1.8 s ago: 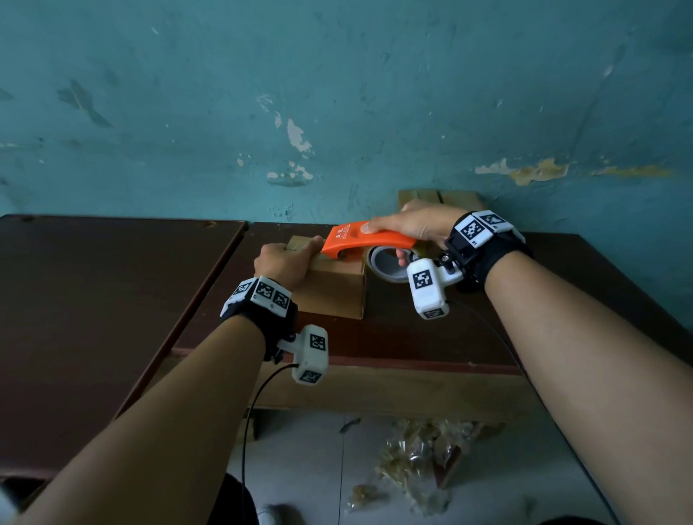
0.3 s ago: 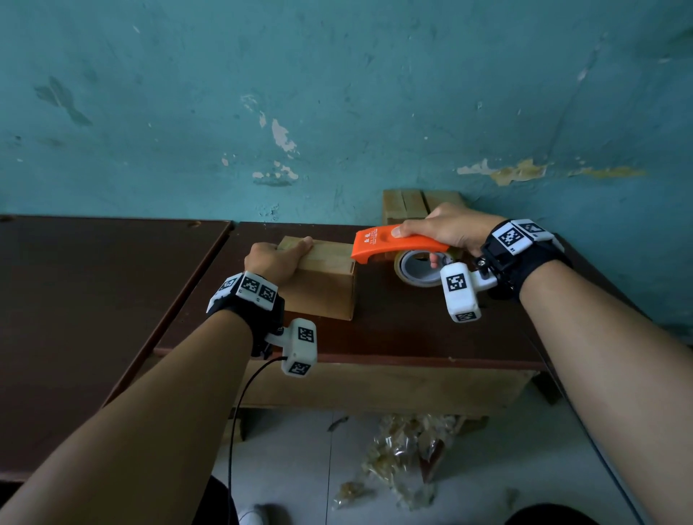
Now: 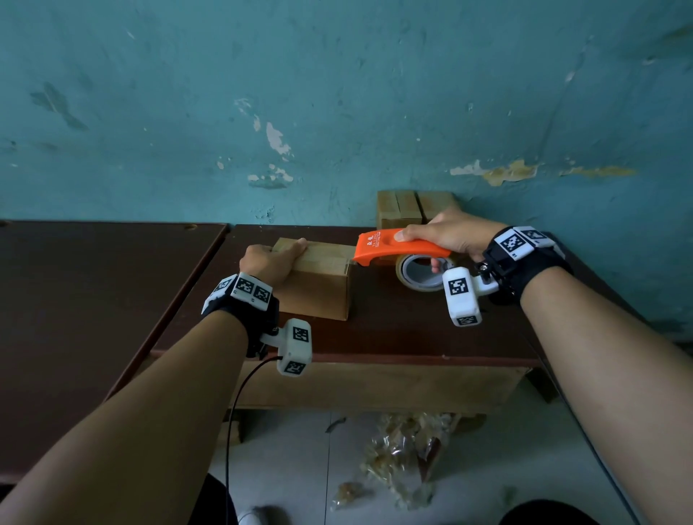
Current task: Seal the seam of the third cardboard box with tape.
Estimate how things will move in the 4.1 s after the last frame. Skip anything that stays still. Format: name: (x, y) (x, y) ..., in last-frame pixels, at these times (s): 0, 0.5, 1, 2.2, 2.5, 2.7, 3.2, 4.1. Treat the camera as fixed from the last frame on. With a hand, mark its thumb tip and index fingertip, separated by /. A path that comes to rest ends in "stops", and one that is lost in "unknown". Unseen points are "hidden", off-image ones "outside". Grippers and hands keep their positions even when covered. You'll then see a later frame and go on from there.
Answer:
orange tape dispenser with tape roll: (406, 253) (421, 262) (408, 279) (399, 289) (398, 291) (398, 288) (397, 274) (428, 274)
right hand: (393, 233)/(413, 253) (407, 241)/(429, 263) (393, 261)/(415, 282) (384, 267)/(389, 283) (386, 270)/(387, 285) (384, 267)/(386, 282) (384, 275)/(388, 284) (420, 266)/(442, 279)

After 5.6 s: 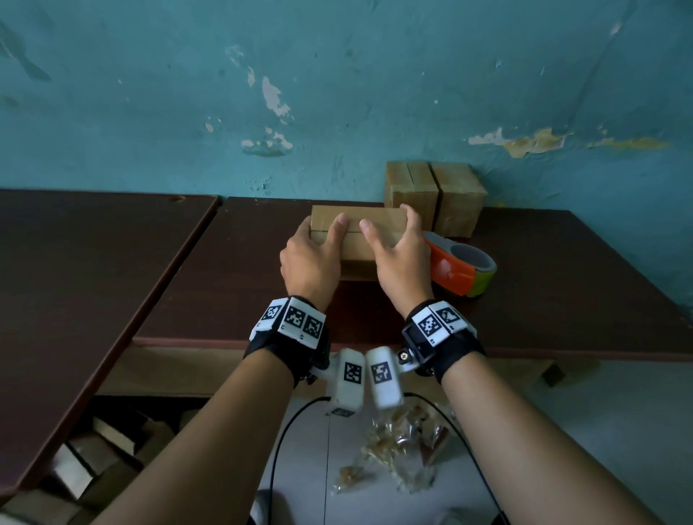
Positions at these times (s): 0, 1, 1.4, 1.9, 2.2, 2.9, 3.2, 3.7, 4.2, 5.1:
small brown cardboard box: (357, 240) (359, 246) (358, 247) (355, 265) (356, 261) (361, 257) (358, 257) (358, 257) (358, 264) (358, 264)
orange tape dispenser with tape roll: (460, 266) (460, 266) (460, 266) (460, 266) (460, 266) (460, 266) (433, 257) (438, 247) (447, 207) (423, 245)
left hand: (344, 208)/(329, 224) (335, 221)/(322, 236) (334, 219)/(326, 240) (333, 228)/(297, 222) (342, 218)/(307, 222) (345, 224)/(326, 228) (338, 223)/(317, 223) (337, 216)/(321, 212) (335, 197)/(334, 189) (350, 226)/(348, 216)
right hand: (365, 221)/(404, 204) (382, 227)/(396, 221) (383, 226)/(388, 224) (396, 227)/(398, 236) (385, 230)/(397, 262) (401, 215)/(404, 263) (432, 239)/(447, 234) (436, 251)/(446, 256) (449, 205)/(455, 213) (413, 223)/(432, 235)

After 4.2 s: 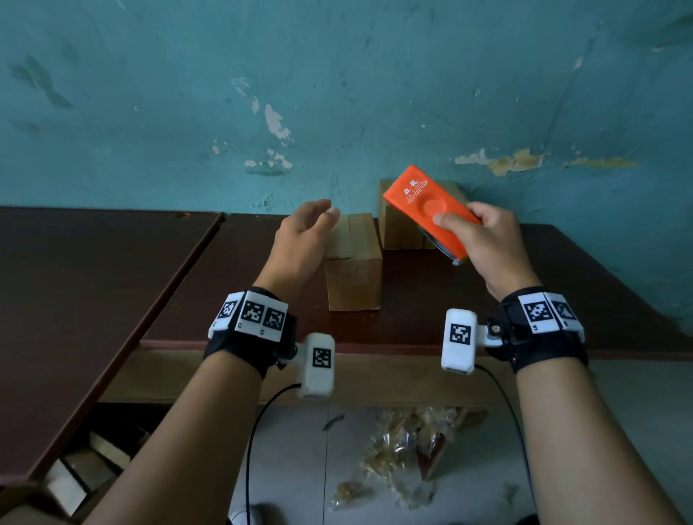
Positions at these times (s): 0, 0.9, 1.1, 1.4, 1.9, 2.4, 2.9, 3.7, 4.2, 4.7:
orange tape dispenser with tape roll: (431, 213) (409, 244) (407, 246) (402, 251) (420, 255) (427, 259) (428, 262) (424, 259) (429, 258) (430, 255)
left hand: (332, 207)/(330, 201) (345, 232)/(343, 223) (344, 235)/(341, 228) (341, 239)/(337, 236) (312, 241)/(307, 230) (319, 246)/(308, 231) (319, 250)/(303, 234) (314, 245)/(295, 231) stops
right hand: (434, 213)/(440, 221) (400, 225)/(419, 240) (396, 225)/(425, 242) (391, 235)/(421, 247) (407, 239)/(437, 251) (412, 246)/(438, 253) (413, 248)/(440, 259) (417, 235)/(442, 260) (426, 230)/(456, 259) (426, 225)/(454, 254)

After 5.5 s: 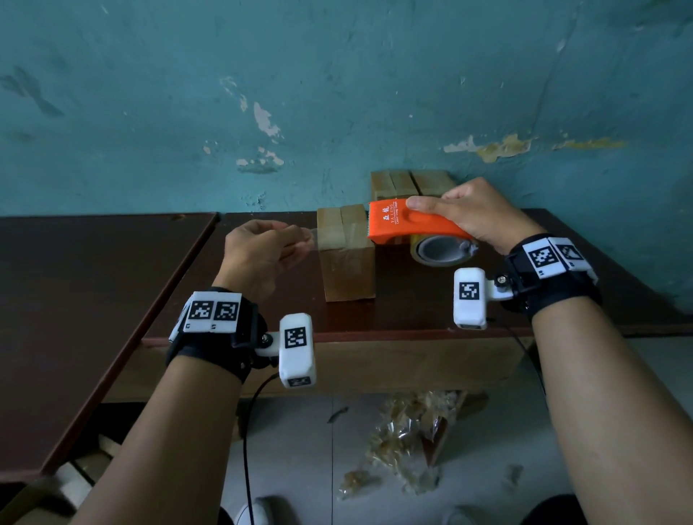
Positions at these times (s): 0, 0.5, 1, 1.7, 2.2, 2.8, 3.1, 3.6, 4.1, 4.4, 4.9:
orange tape dispenser with tape roll: (424, 229) (419, 236) (418, 241) (412, 246) (394, 253) (401, 261) (401, 262) (407, 262) (418, 263) (429, 266) (441, 276)
left hand: (306, 230)/(287, 224) (315, 228)/(288, 230) (318, 239)/(288, 236) (338, 229)/(277, 232) (340, 229)/(277, 234) (351, 229)/(278, 235) (353, 230)/(288, 235) (350, 231)/(290, 234) (349, 232)/(294, 240) (346, 233)/(297, 240) (346, 237)/(297, 245)
right hand: (411, 202)/(437, 227) (400, 210)/(433, 230) (403, 216)/(426, 237) (395, 222)/(417, 248) (380, 226)/(401, 257) (392, 240)/(401, 266) (391, 240)/(401, 267) (397, 240)/(410, 265) (406, 243)/(417, 269) (418, 246)/(427, 271) (425, 255)/(441, 279)

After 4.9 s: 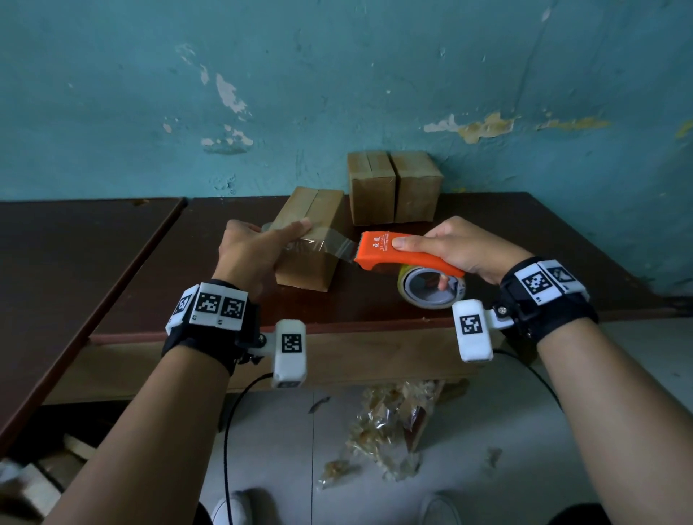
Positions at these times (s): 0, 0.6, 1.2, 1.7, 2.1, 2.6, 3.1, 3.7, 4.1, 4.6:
orange tape dispenser with tape roll: (415, 263) (385, 273) (403, 275) (404, 247) (399, 256) (424, 247) stops
left hand: (313, 222)/(263, 230) (315, 216)/(273, 233) (306, 218)/(259, 232) (300, 200)/(272, 233) (290, 210)/(283, 233) (290, 230)/(294, 234) (285, 247)/(290, 239) (277, 235)/(275, 228) (275, 236)/(278, 220) (282, 244)/(284, 220)
right hand: (397, 240)/(416, 266) (359, 248)/(388, 266) (379, 247)/(412, 263) (394, 245)/(417, 248) (370, 216)/(384, 222) (325, 223)/(344, 228) (326, 225)/(348, 232) (339, 218)/(345, 235) (346, 224)/(335, 213) (345, 249)/(338, 218)

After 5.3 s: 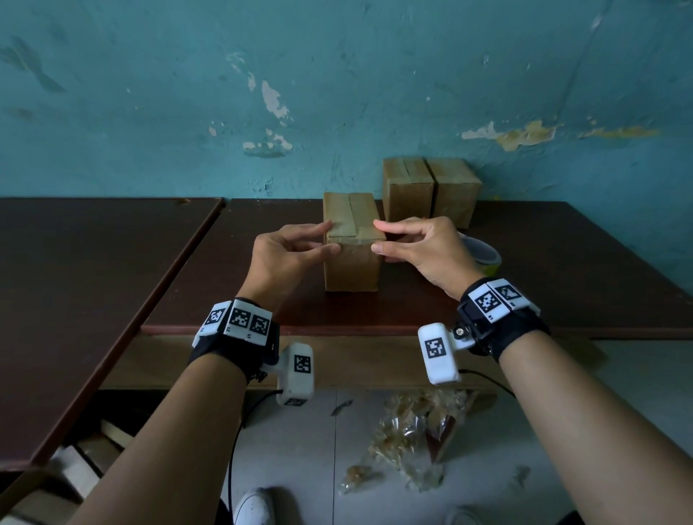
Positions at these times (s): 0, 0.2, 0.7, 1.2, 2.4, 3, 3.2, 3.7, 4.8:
small brown cardboard box: (352, 241) (352, 241) (352, 242) (351, 242) (350, 242) (350, 242) (350, 242) (351, 242) (369, 255)
left hand: (335, 248)/(326, 225) (335, 246)/(325, 226) (338, 241)/(324, 224) (337, 259)/(324, 225) (350, 246)/(325, 235) (348, 250)/(324, 236) (356, 244)/(324, 236) (334, 249)/(325, 238) (344, 253)/(338, 214)
right hand: (377, 247)/(377, 223) (376, 248)/(375, 224) (374, 244)/(376, 224) (372, 258)/(374, 223) (364, 237)/(372, 224) (367, 249)/(373, 223) (368, 244)/(373, 223) (370, 248)/(372, 224) (399, 216)/(382, 202)

